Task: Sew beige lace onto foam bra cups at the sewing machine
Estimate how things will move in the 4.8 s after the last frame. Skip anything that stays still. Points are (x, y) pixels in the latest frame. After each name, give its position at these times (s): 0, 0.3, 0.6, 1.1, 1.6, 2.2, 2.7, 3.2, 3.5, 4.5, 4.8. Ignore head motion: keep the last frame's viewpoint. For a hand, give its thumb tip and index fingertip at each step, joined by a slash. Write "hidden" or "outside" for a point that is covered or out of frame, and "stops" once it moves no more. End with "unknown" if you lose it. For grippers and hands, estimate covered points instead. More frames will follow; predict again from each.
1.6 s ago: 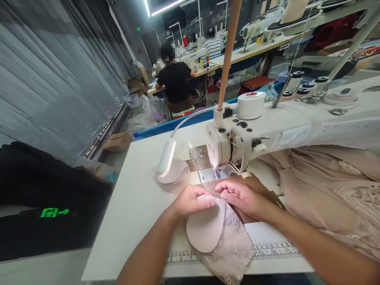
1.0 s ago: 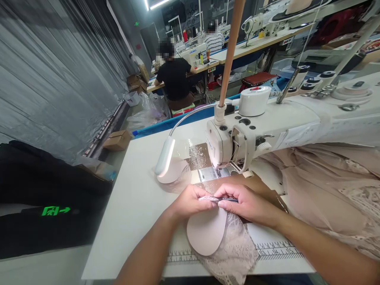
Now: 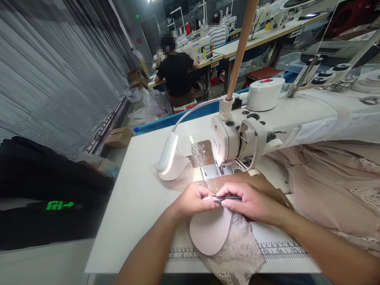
black metal thread snips: (229, 198) (227, 197) (229, 194) (229, 198) (233, 192) (233, 195) (236, 201) (232, 201) (232, 200) (243, 196) (222, 184)
foam bra cup with beige lace: (217, 233) (218, 233) (221, 231) (221, 232) (223, 232) (231, 240) (235, 251) (238, 247) (239, 249) (265, 246) (261, 241)
foam bra cup with beige lace: (178, 170) (178, 170) (178, 170) (178, 170) (178, 170) (178, 170) (178, 170) (178, 170) (178, 170) (197, 207) (199, 212)
left hand: (222, 207)/(211, 209) (224, 207)/(211, 209) (218, 203)/(212, 204) (222, 204)/(210, 211) (221, 204)/(216, 209) (201, 198)/(198, 191) (218, 208)/(211, 208) (223, 207)/(224, 210) (223, 206)/(213, 216) (196, 179)/(192, 185) (198, 186)/(198, 187)
right hand: (221, 202)/(217, 200) (219, 199)/(218, 202) (222, 196)/(221, 197) (222, 201)/(218, 201) (221, 193)/(220, 196) (225, 198)/(231, 203) (225, 207)/(226, 208) (226, 207)/(221, 206) (220, 202)/(220, 206) (235, 201)/(230, 201) (210, 189)/(215, 192)

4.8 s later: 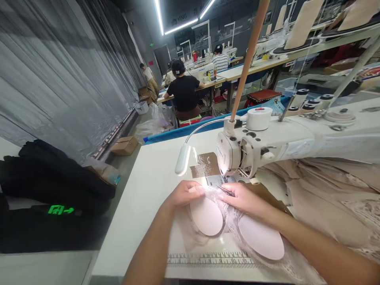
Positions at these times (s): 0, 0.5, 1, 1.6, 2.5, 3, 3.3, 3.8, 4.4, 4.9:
black metal thread snips: (227, 192) (229, 195) (231, 197) (229, 198) (226, 199) (227, 196) (224, 199) (226, 200) (231, 196) (217, 194)
foam bra cup with beige lace: (261, 236) (258, 230) (258, 229) (258, 229) (258, 229) (258, 229) (258, 229) (258, 229) (258, 229) (210, 198)
foam bra cup with beige lace: (206, 216) (209, 224) (211, 226) (213, 226) (207, 223) (206, 218) (207, 220) (207, 225) (207, 228) (202, 232)
left hand: (205, 192)/(205, 193) (219, 200)/(215, 201) (219, 200)/(219, 203) (221, 201)/(220, 205) (215, 206)/(213, 201) (216, 198)/(213, 202) (219, 202)/(216, 205) (222, 209)/(207, 208) (214, 197)/(218, 203) (196, 190)/(201, 189)
right hand: (216, 195)/(221, 199) (219, 196)/(221, 201) (225, 200)/(219, 198) (221, 196)/(220, 197) (218, 200)/(220, 205) (221, 198)/(212, 194) (217, 201)/(218, 201) (219, 204)/(219, 203) (221, 200)/(221, 196) unknown

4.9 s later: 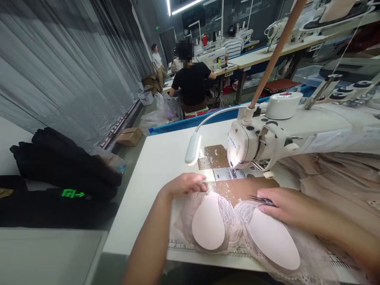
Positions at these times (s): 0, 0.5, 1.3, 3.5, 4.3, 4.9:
black metal thread snips: (226, 187) (211, 184) (373, 214) (215, 227) (286, 217) (300, 217)
foam bra cup with beige lace: (218, 190) (194, 175) (181, 152) stops
foam bra cup with beige lace: (209, 222) (182, 193) (159, 167) (154, 166) stops
foam bra cup with beige lace: hidden hidden hidden (201, 210) (222, 216) hidden
foam bra cup with beige lace: hidden hidden hidden (200, 269) (147, 216) (147, 216)
left hand: (204, 181)/(208, 181) (161, 173)/(162, 175) (177, 168)/(172, 162) (218, 261)/(217, 230) (207, 231)/(213, 217) (189, 231)/(182, 208)

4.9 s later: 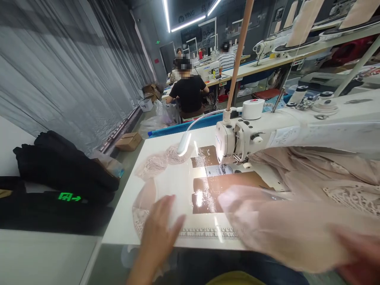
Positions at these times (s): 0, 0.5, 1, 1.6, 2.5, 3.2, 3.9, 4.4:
black metal thread snips: (276, 203) (285, 202) stops
foam bra cup with beige lace: hidden hidden (233, 269) (234, 250) (229, 230) (226, 223) (233, 207) (224, 237)
left hand: (181, 216)/(176, 198) (192, 256)/(190, 218) outside/(226, 262) (226, 256)/(231, 255) (223, 236)/(219, 229) (219, 230)/(212, 225) unknown

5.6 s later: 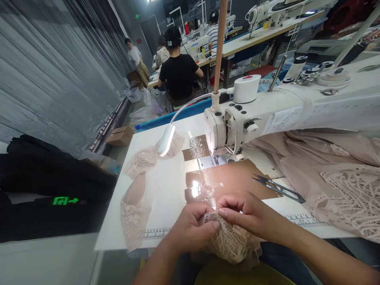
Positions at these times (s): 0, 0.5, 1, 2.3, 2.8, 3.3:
foam bra cup with beige lace: (230, 237) (235, 235) (187, 199) (199, 170) (201, 169) (190, 174)
left hand: (221, 225)/(216, 225) (226, 223)/(221, 221) (181, 181)/(180, 185) (216, 169)/(222, 164) (212, 166)/(218, 162) (202, 168)/(200, 163)
right hand: (219, 208)/(223, 219) (224, 211)/(230, 218) (242, 186)/(236, 186) (232, 172)/(220, 170) (233, 174)/(220, 171) (231, 171)/(217, 168)

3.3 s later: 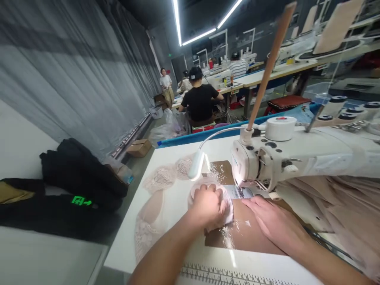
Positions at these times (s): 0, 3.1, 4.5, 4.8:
foam bra cup with beige lace: (211, 202) (154, 213) stops
foam bra cup with beige lace: (150, 224) hidden (235, 264) (232, 268)
left hand: (224, 198)/(221, 191) outside/(205, 224) outside/(246, 269) outside/(231, 246)

